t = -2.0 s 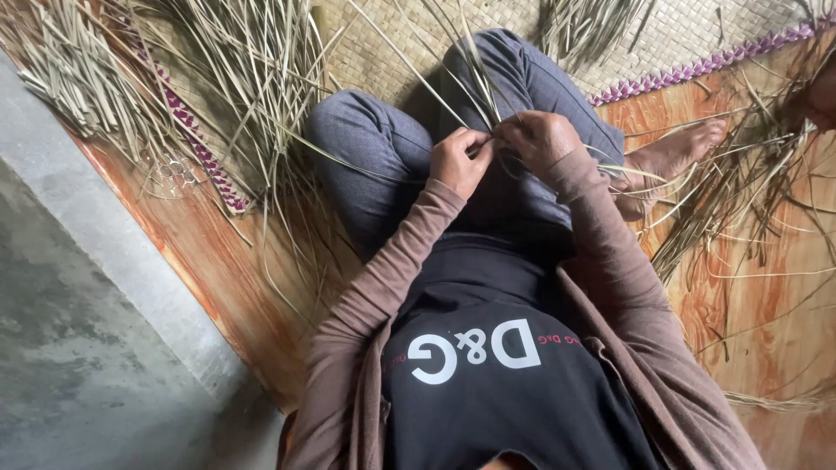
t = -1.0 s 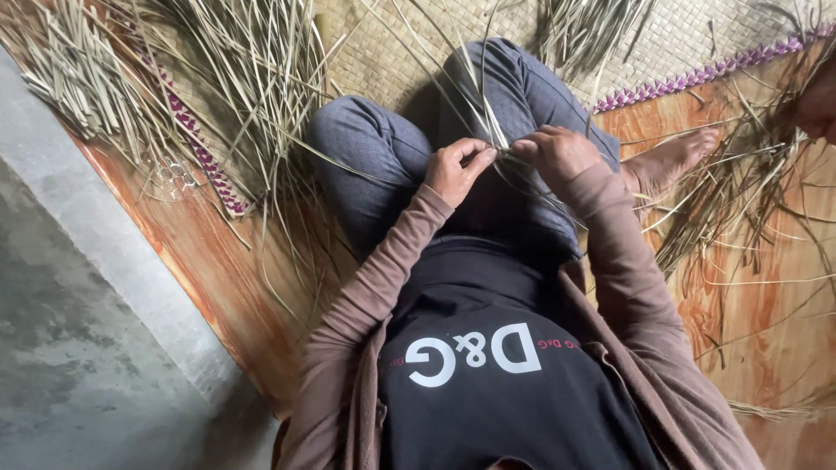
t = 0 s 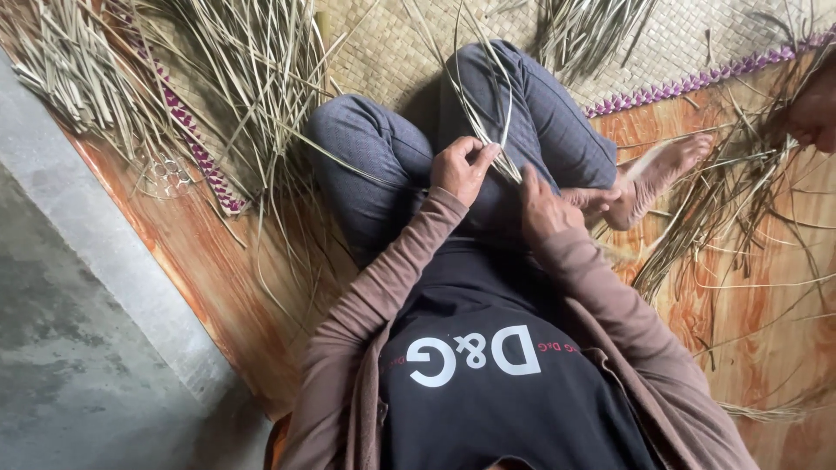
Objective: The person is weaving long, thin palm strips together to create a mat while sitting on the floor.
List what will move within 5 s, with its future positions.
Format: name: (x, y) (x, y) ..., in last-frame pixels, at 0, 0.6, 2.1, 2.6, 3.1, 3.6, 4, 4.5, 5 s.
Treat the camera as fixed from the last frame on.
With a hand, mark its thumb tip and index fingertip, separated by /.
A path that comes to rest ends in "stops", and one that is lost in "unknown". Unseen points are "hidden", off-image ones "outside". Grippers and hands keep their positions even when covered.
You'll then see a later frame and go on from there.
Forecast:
left hand: (499, 146)/(485, 153) (499, 150)/(484, 157) (457, 95)/(465, 95) (473, 47)/(499, 8) (490, 148)/(487, 146) (490, 151)/(491, 148) (489, 152)/(488, 150) (477, 147)/(481, 156) (472, 149)/(470, 136)
right hand: (531, 199)/(532, 164) (490, 187)/(509, 159) (501, 174)/(501, 171) (497, 176)/(500, 169) (496, 186)/(505, 166) (517, 158)/(522, 154) (500, 176)/(505, 171) (500, 176)/(506, 168) (517, 172)/(519, 171)

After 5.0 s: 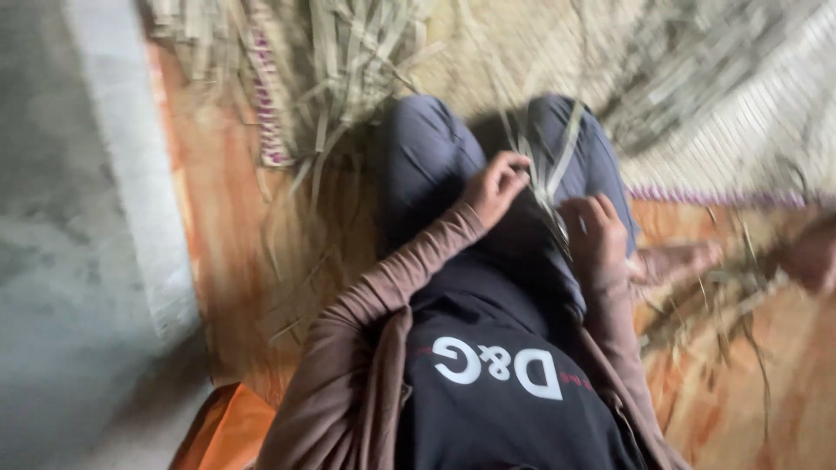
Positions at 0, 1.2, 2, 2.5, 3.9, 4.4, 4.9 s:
partly woven palm strip piece: (543, 198) (530, 216) stops
tied bundle of palm strips: (350, 76) (355, 56) (353, 67) (360, 73) (359, 80) (353, 85) (331, 94)
left hand: (522, 175)/(524, 163) (353, 145)/(344, 147) (344, 152)/(347, 151) (360, 161)/(355, 158) (341, 162)/(351, 156) (353, 167)/(343, 152) (313, 175)/(296, 153)
right hand: (562, 207)/(564, 207) (454, 261)/(455, 251) (352, 168)/(358, 158) (362, 157)/(372, 160) (361, 160)/(365, 162) (348, 169)/(350, 153) (322, 179)/(324, 171)

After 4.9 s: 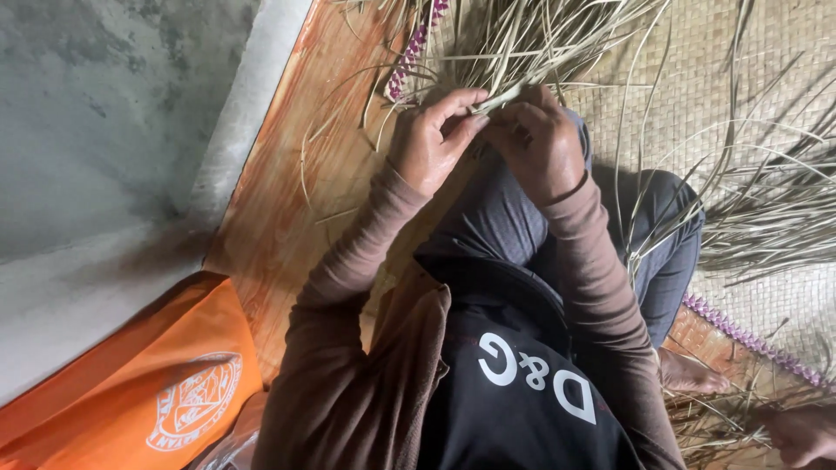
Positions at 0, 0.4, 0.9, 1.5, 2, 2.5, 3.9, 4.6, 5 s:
partly woven palm strip piece: (632, 261) (632, 261) (632, 261) (639, 243) (630, 234) (621, 234) (593, 237) (606, 241) (607, 228)
tied bundle of palm strips: (542, 55) (525, 52) (509, 54) (520, 50) stops
single long palm strip: hidden (520, 164) hidden hidden (564, 142) (584, 156) (619, 239) (628, 240) hidden
left hand: (483, 122)/(485, 94) (449, 119)/(443, 107) (445, 129)/(431, 97) (658, 248)/(663, 240) (443, 14)/(418, 15) (621, 199)/(629, 197) (617, 230)/(610, 230) (610, 235)/(608, 233) (618, 235)/(610, 231)
right hand: (490, 131)/(498, 124) (628, 226)/(623, 226) outside/(825, 249) (670, 261)/(665, 257) (673, 246)/(678, 245) (646, 242)/(653, 238) (791, 305)/(780, 317) (681, 238)/(685, 237) (625, 227)/(633, 222)

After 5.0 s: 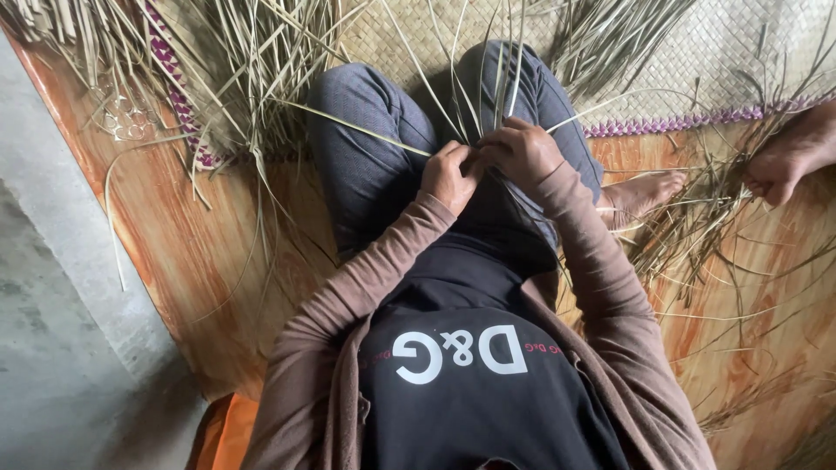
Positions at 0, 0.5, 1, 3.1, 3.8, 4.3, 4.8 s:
partly woven palm strip piece: (483, 151) (494, 158) (495, 159) (494, 157) (497, 158) (495, 154) (508, 158)
right hand: (479, 155)/(484, 144) (488, 182)/(488, 181) (498, 167)/(508, 166) (744, 49)/outside (499, 171)/(505, 177) (525, 224)/(532, 223) (521, 154)/(516, 178)

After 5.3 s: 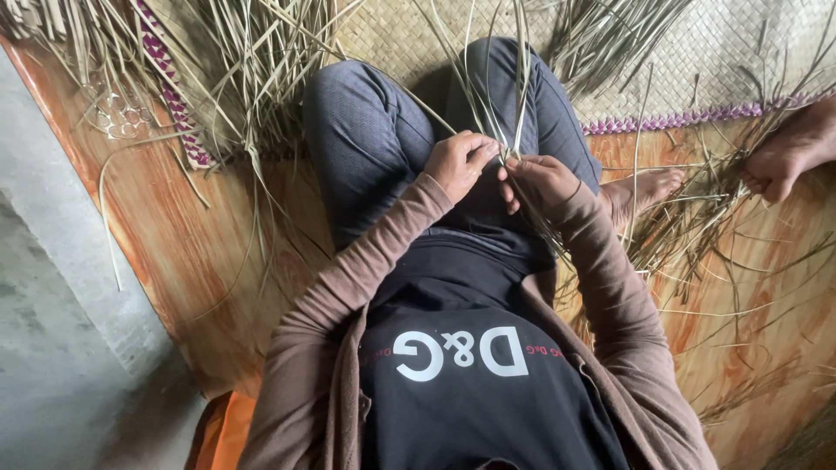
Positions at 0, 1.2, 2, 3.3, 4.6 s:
right hand: (511, 161)/(505, 177) (500, 171)/(515, 161) (498, 105)/(492, 109) (581, 25)/(632, 3) (489, 155)/(500, 151)

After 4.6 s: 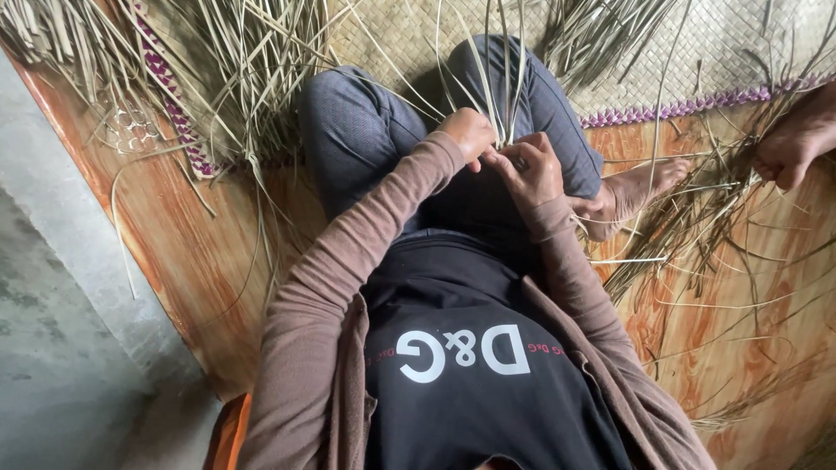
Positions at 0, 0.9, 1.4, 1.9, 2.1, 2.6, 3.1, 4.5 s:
right hand: (489, 159)/(500, 155) (498, 155)/(506, 151) (563, 208)/(566, 194) (635, 277)/(593, 250) (601, 142)/(578, 133) (506, 157)/(517, 147) (504, 156)/(513, 150) (515, 154)/(526, 148)

